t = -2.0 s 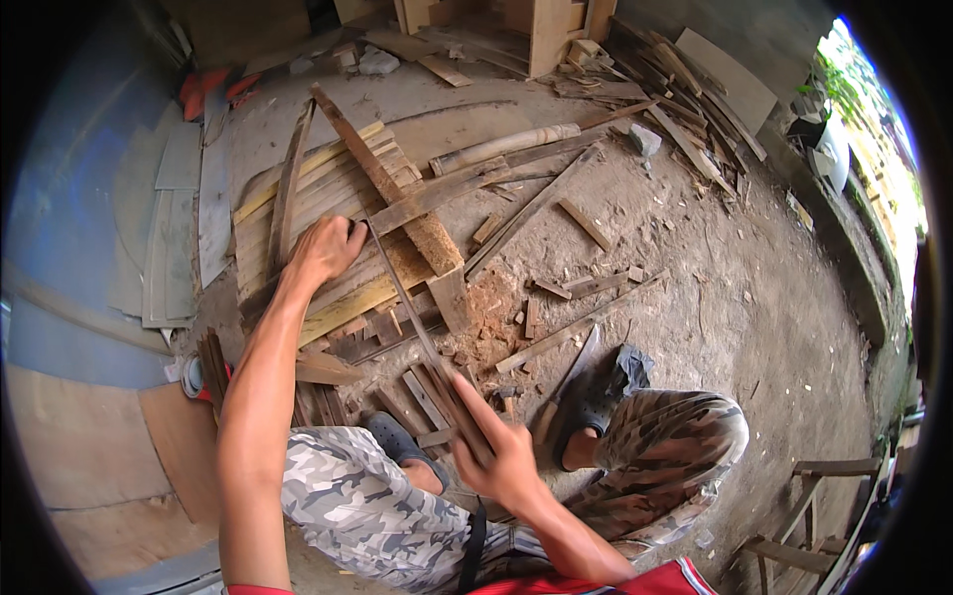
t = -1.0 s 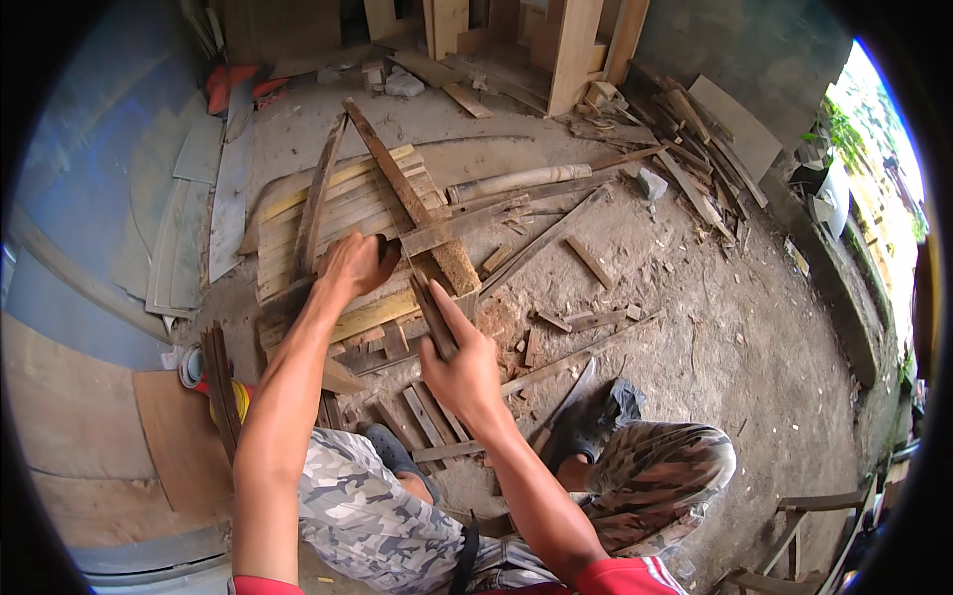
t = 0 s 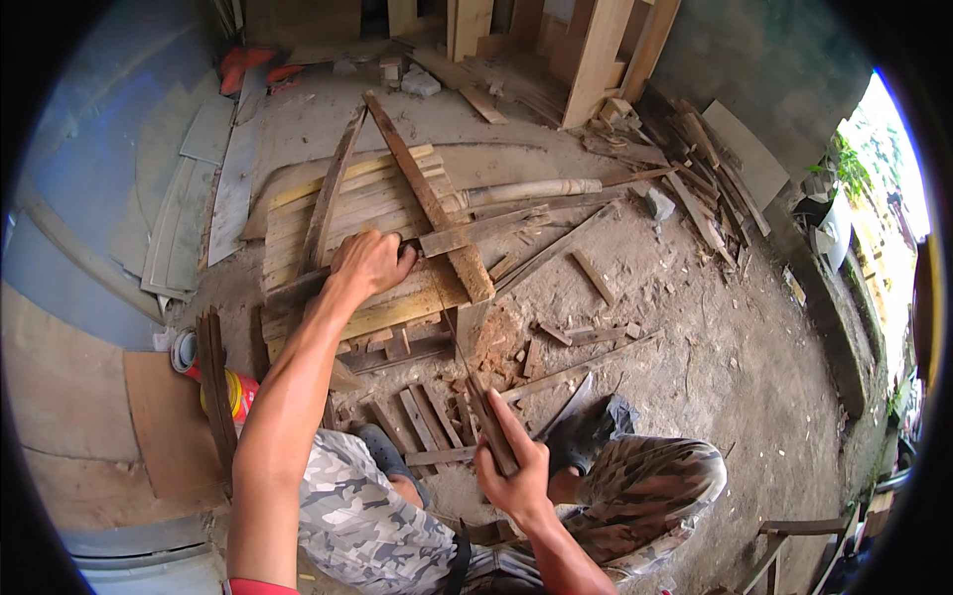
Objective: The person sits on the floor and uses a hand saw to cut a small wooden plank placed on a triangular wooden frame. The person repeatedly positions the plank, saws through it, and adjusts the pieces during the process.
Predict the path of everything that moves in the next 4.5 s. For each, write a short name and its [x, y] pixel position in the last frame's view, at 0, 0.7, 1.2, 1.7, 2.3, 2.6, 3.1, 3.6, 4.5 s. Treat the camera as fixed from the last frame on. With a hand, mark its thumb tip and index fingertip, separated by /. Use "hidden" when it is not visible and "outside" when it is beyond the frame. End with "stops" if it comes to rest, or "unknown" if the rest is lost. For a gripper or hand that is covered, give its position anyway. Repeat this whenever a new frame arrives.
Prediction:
hand saw: [471, 375] [476, 376] [482, 360] [468, 371] [442, 324] [444, 307] [465, 330] [533, 363] [457, 352]
dark wooden plank: [402, 251] [398, 256] [401, 253] [400, 255] [396, 261] [399, 260] [412, 263] [479, 311] [398, 283]
left hand: [412, 245]/[383, 263] [405, 248]/[378, 273] [412, 240]/[384, 273] [404, 239]/[380, 274] [384, 242]/[373, 268] [395, 245]/[375, 275] [411, 247]/[391, 282] [480, 302]/[446, 332] [405, 262]/[379, 300]
right hand: [486, 444]/[497, 388] [495, 451]/[508, 396] [505, 433]/[515, 376] [488, 452]/[500, 394] [455, 406]/[467, 344] [452, 381]/[469, 317] [482, 419]/[496, 357] [557, 462]/[571, 404] [466, 423]/[478, 363]

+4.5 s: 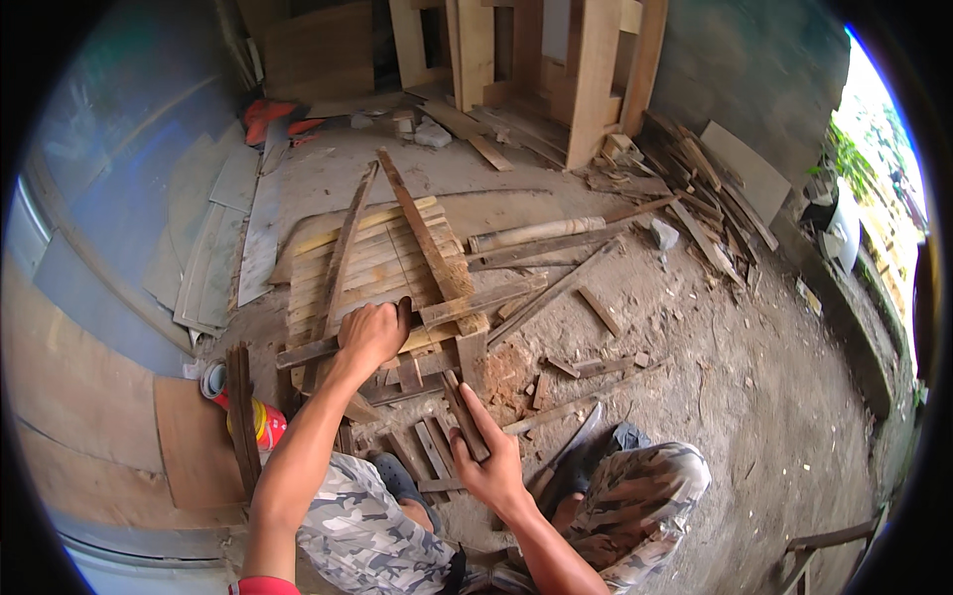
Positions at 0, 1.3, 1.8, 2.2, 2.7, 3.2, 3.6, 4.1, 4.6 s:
hand saw: [450, 375] [439, 361] [442, 326] [520, 310] [586, 311] [585, 319] [586, 328] [596, 331] [595, 339]
dark wooden plank: [405, 320] [380, 323] [383, 328] [366, 323] [350, 337] [352, 339] [348, 345] [411, 438] [412, 469]
left hand: [410, 301]/[389, 335] [397, 314]/[398, 330] [410, 306]/[402, 334] [391, 271]/[386, 278] [409, 263]/[404, 261] [416, 285]/[407, 286] [402, 334]/[410, 320] [464, 389]/[468, 377] [411, 441]/[399, 427]
right hand: [459, 438]/[467, 383] [452, 424]/[468, 383] [457, 351]/[483, 317] [537, 361]/[559, 321] [583, 378]/[610, 344] [584, 381]/[609, 346] [587, 380]/[607, 346] [605, 379]/[622, 346] [610, 374]/[627, 347]

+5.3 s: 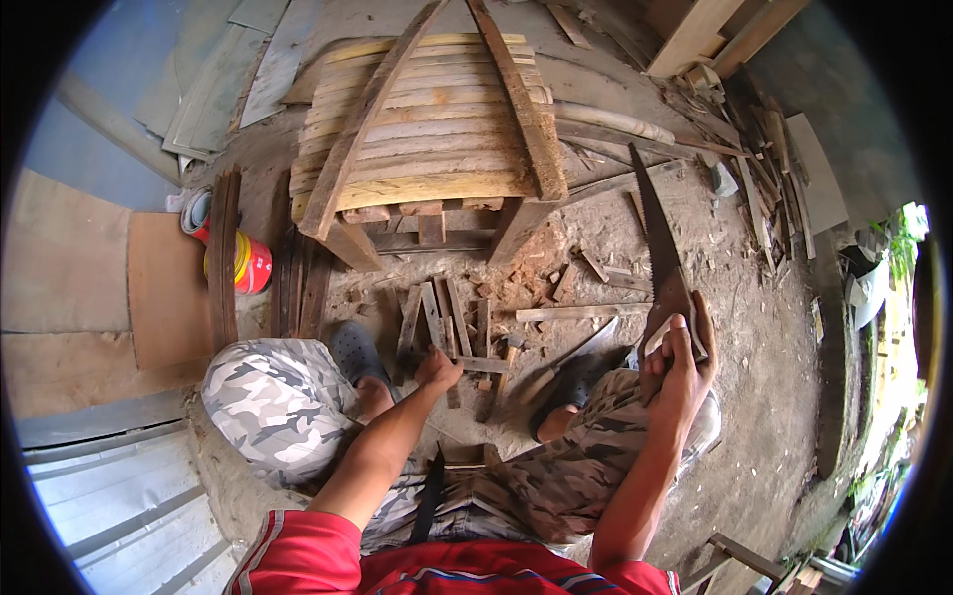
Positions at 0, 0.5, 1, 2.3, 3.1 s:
hand saw: [666, 271] [693, 287] [702, 300] [659, 280] [658, 280]
dark wooden plank: [408, 323] [408, 323] [408, 323] [409, 319] [429, 324]
brown wooden offcut: [441, 339] [578, 285] [630, 251] stops
short grey wooden slat: [471, 364] [471, 364] [456, 362] [440, 340] [440, 340]
left hand: [464, 361]/[429, 346] [561, 286]/[542, 271] [454, 365]/[452, 389] [421, 347]/[393, 331] [446, 369]/[422, 351]
right hand: [677, 316]/[694, 295] [702, 339]/[716, 315] [711, 353]/[725, 330] [677, 323]/[689, 300] [675, 323]/[688, 301]

